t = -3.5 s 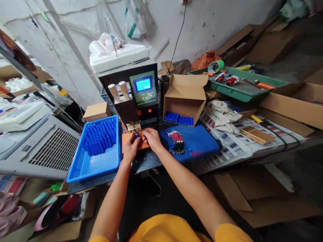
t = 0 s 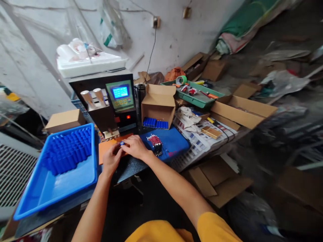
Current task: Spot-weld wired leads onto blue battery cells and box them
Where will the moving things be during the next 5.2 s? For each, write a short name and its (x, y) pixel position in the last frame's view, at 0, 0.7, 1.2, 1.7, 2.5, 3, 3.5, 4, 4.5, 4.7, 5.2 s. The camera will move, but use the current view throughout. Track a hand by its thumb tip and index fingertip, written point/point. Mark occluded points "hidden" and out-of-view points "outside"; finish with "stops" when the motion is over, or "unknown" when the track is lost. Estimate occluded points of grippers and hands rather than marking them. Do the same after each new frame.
red and black wired lead: hidden hidden hidden hidden hidden (158, 128) (131, 141) (120, 147) (127, 148) (128, 148) (132, 144)
left hand: (123, 148)/(120, 143) (124, 149)/(123, 148) (123, 149)/(122, 147) (122, 149)/(122, 147) (122, 149)/(122, 147) (124, 149)/(125, 147) (128, 151)/(129, 150) (116, 154)/(117, 158) (75, 159)/(71, 151) (74, 159)/(69, 156) (108, 145)/(106, 140)
right hand: (122, 145)/(122, 144) (157, 126)/(155, 124) (157, 129)/(154, 127) (156, 134)/(154, 137) (156, 129)/(156, 131) (156, 121)/(157, 125) (129, 135)/(131, 139) (113, 153)/(118, 154) (122, 149)/(125, 152) (122, 150)/(126, 153) (129, 141)/(131, 143)

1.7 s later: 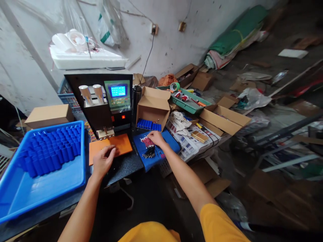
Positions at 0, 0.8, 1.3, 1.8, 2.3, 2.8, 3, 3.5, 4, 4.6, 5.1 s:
blue battery cell: hidden hidden hidden hidden hidden hidden hidden (100, 144) (109, 140) stops
red and black wired lead: hidden hidden (154, 129) (126, 141) (114, 147) (121, 148) (122, 148) (126, 144) (115, 137) (112, 138) (112, 137)
left hand: (115, 149)/(115, 147) (115, 149)/(114, 147) (118, 149)/(118, 146) (122, 151)/(123, 151) (109, 154)/(110, 158) (60, 159)/(55, 149) (58, 159)/(53, 155) (101, 144)/(98, 139) (113, 142)/(112, 139) stops
right hand: (149, 135)/(147, 138) (150, 130)/(150, 132) (153, 123)/(153, 126) (125, 134)/(126, 139) (107, 152)/(111, 153) (116, 149)/(119, 152) (116, 150)/(119, 153) (124, 140)/(125, 143) (115, 135)/(115, 137) (111, 136)/(111, 137) (110, 136)/(110, 137)

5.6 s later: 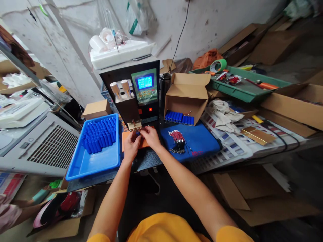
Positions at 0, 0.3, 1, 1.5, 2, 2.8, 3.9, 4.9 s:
red and black wired lead: (140, 130) (141, 134) (145, 138) (141, 141) (141, 140) (144, 136) hidden hidden
left hand: (141, 135)/(140, 131) (141, 135)/(140, 132) (142, 145)/(143, 144) (141, 144)/(142, 146) (138, 144)/(139, 142) (142, 137)/(141, 137) (140, 136)/(140, 135) (140, 136)/(140, 134)
right hand: (140, 130)/(139, 131) (140, 133)/(144, 137) (142, 131)/(146, 136) (140, 140)/(141, 141) (141, 139)/(143, 142) (142, 130)/(146, 135) (141, 129)/(143, 133) (137, 128)/(139, 132)

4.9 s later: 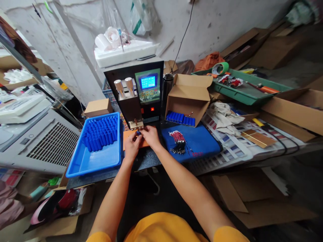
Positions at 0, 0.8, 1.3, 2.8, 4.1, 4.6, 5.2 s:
red and black wired lead: hidden hidden hidden (176, 134) (159, 135) (144, 139) (148, 137)
left hand: (141, 135)/(141, 133) (142, 136)/(142, 135) (144, 140)/(143, 135) (145, 142)/(144, 140) (157, 143)/(156, 141) (142, 142)/(143, 144) (108, 141)/(108, 131)
right hand: (139, 127)/(141, 132) (141, 131)/(141, 132) (142, 138)/(142, 139) (176, 132)/(176, 135) (157, 124)/(160, 129) (140, 139)/(142, 141) (145, 137)/(147, 140)

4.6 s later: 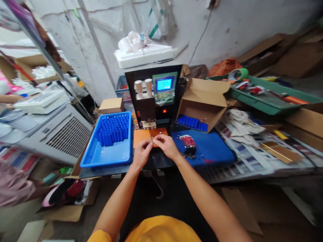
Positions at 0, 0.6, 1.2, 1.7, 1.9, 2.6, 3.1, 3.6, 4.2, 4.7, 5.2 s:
blue battery cell: hidden hidden (125, 134) (148, 134) (150, 134) (149, 134) (148, 133) (149, 133) (149, 134) stops
red and black wired lead: (155, 140) (160, 138) (160, 139) (162, 138) (157, 133) (152, 131) (152, 130) (152, 130) (154, 133) (155, 138) (156, 138)
left hand: (153, 142)/(153, 145) (119, 138)/(119, 129) (129, 135)/(126, 132) (151, 137)/(151, 135) (153, 136)/(152, 133) (152, 136)/(152, 132) (152, 136)/(151, 133) (152, 136)/(151, 133) (152, 137)/(152, 133) (149, 141)/(149, 138) (152, 144)/(152, 146)
right hand: (152, 140)/(153, 142) (156, 138)/(157, 141) (159, 137)/(160, 139) (160, 133)/(161, 135) (157, 130)/(157, 131) (151, 130)/(151, 131) (152, 129)/(151, 131) (152, 129)/(151, 131) (153, 132)/(155, 135) stops

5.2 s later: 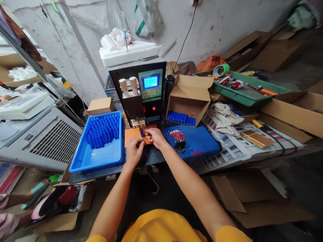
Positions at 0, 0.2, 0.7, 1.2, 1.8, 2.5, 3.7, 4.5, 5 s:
left hand: (143, 141)/(144, 143) (142, 141)/(143, 144) (142, 140)/(143, 142) (145, 141)/(145, 132) (143, 134)/(143, 136) (142, 134)/(143, 131) (141, 133)/(143, 132) (143, 131)/(142, 130) (144, 134)/(145, 129)
right hand: (144, 130)/(147, 133) (145, 130)/(148, 133) (143, 139)/(144, 141) (149, 131)/(151, 135) (149, 128)/(152, 133) (141, 127)/(142, 130) (142, 127)/(143, 130) (143, 124)/(147, 125) (140, 131)/(141, 131)

